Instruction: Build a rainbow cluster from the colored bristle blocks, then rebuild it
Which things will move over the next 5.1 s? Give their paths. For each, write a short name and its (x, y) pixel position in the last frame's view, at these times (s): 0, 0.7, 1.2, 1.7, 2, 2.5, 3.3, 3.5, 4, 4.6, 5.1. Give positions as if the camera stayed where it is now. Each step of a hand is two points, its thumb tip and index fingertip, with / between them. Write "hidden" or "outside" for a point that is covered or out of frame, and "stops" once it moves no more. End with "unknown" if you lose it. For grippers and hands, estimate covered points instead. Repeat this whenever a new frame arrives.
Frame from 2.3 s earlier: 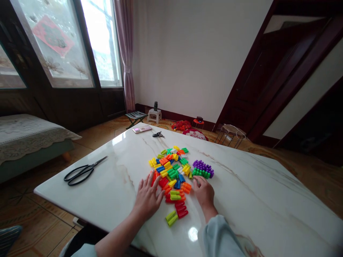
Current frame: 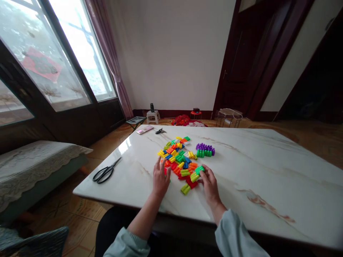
green bristle block: (199, 170) (204, 169) (207, 156) (221, 151) (217, 151) (210, 159) (210, 154) stops
green bristle block: (180, 158) (180, 158) (180, 158) (180, 158) (180, 158) (180, 158) (180, 158) (180, 158) (180, 158) (192, 153) (200, 157)
left hand: (169, 168)/(166, 159) (186, 171)/(189, 167) (176, 166)/(176, 159) (176, 167)/(177, 162) (176, 167)/(177, 162) (177, 167)/(178, 163) (177, 166)/(178, 163) (177, 167)/(178, 163) (178, 163)/(179, 158) (191, 157)/(192, 149) (199, 161)/(200, 155)
right hand: (201, 170)/(202, 165) (204, 169)/(206, 164) (204, 154)/(205, 156) (220, 150)/(222, 152) (216, 150)/(217, 153) (212, 159)/(214, 158) (211, 156)/(211, 154) (212, 155)/(212, 154) (207, 156)/(207, 161) (201, 157)/(199, 157) (199, 158)/(198, 155)

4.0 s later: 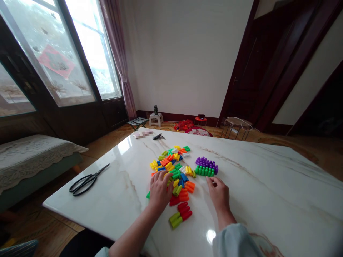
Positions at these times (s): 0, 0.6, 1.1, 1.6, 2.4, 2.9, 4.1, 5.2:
green bristle block: (175, 173) (190, 171) (199, 177) (223, 175) (201, 174) stops
lime bristle block: hidden (168, 178) (168, 178) (168, 178) (168, 178) (168, 178) (168, 177) (184, 185)
left hand: (171, 181)/(173, 174) (187, 177)/(189, 167) (197, 182)/(199, 174) (184, 180)/(185, 176) (191, 192)/(193, 191) (190, 191)/(192, 191) (166, 181)/(169, 173) (184, 186)/(189, 185)
right hand: (208, 177)/(208, 182) (200, 178)/(198, 176) (198, 180)/(197, 174) (224, 175)/(224, 174) (205, 177)/(204, 174) (202, 179)/(200, 179) (194, 187)/(194, 184) (187, 185)/(187, 184)

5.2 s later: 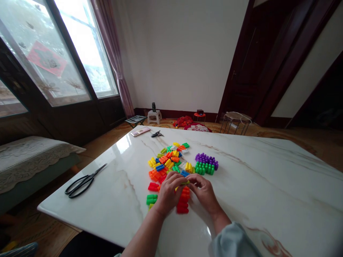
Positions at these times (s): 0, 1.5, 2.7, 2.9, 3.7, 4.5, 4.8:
lime bristle block: (184, 183) (209, 173) (206, 175) (206, 174) (184, 172) stops
left hand: (184, 184)/(189, 183) (182, 183)/(187, 180) (183, 184)/(187, 184) (183, 184)/(188, 184) (171, 175)/(181, 168) (173, 172)/(176, 162) (175, 171)/(176, 167)
right hand: (187, 183)/(187, 182) (210, 176)/(210, 180) (211, 179)/(213, 178) (209, 178)/(212, 174) (191, 181)/(189, 175) stops

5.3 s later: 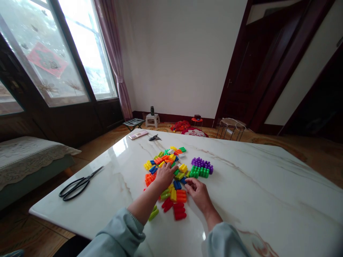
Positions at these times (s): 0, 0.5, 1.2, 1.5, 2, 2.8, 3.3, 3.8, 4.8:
green bristle block: (176, 172) (174, 170) (203, 190) (196, 186) (189, 183) (203, 176) stops
left hand: (173, 174)/(178, 168) (171, 172)/(174, 169) (187, 188)/(192, 190) (190, 189)/(192, 178) (184, 187)/(190, 182) (186, 184)/(189, 183) (193, 193)/(195, 192) (189, 188)/(188, 179) (178, 164)/(180, 159)
right hand: (186, 184)/(184, 181) (186, 185)/(185, 181) (189, 183)/(185, 181) (188, 183)/(187, 182) (192, 185)/(187, 178) (207, 177)/(208, 175) (205, 181)/(203, 179) (203, 183)/(202, 180) (187, 190)/(185, 189)

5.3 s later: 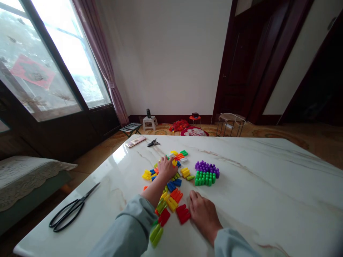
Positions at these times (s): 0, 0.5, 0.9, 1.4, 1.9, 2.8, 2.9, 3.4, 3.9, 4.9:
green bristle block: (167, 158) (167, 158) (169, 159) (170, 157) (175, 162) (189, 199) (188, 198) (186, 196) (186, 195) (212, 192)
green bristle block: hidden hidden hidden hidden (167, 171) (166, 180) (173, 185) (181, 186) stops
green bristle block: (184, 153) (184, 153) (184, 153) (184, 153) (184, 153) (184, 153) (184, 153) (184, 153) (188, 150) (192, 198)
left hand: (176, 166)/(173, 159) (170, 165)/(170, 168) (171, 165)/(169, 153) (172, 162)/(173, 156) (171, 163)/(172, 161) (167, 185)/(172, 181) (166, 185)/(173, 178) (183, 155)/(185, 149) (189, 152)/(191, 149) (196, 199)/(195, 192)
right hand: (194, 201)/(190, 199) (193, 200)/(190, 200) (195, 202)/(190, 199) (195, 202)/(190, 199) (194, 200)/(190, 199) (188, 199)/(187, 197) (188, 199)/(186, 196) (192, 204)/(185, 198) (193, 205)/(185, 198) (213, 191)/(214, 188)

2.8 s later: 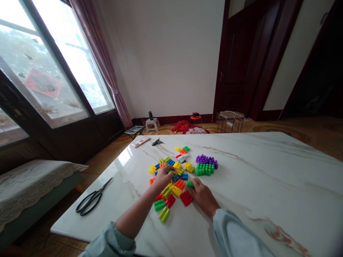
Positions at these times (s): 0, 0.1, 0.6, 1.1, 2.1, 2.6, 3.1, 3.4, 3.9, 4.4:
green bristle block: (190, 185) (190, 184) (188, 183) (188, 182) (209, 176) (200, 176) (197, 173) stops
green bristle block: (170, 171) (176, 175) (184, 175) stops
green bristle block: (186, 148) (186, 148) (186, 148) (189, 146) (193, 184) (191, 180) (191, 180) (193, 180) (196, 182) (209, 177)
left hand: (171, 175)/(175, 172) (171, 175)/(176, 169) (184, 150)/(186, 145) (189, 148)/(192, 145) (196, 184)/(195, 179) (195, 185)/(192, 175) (194, 184)/(191, 177) (194, 185)/(193, 176) stops
right hand: (190, 186)/(189, 185) (190, 186)/(188, 184) (194, 190)/(188, 186) (195, 192)/(188, 186) (211, 177)/(212, 176) (206, 177)/(204, 172) (201, 184)/(197, 180) (201, 181)/(200, 176) (200, 182)/(197, 179) (214, 177)/(213, 175)

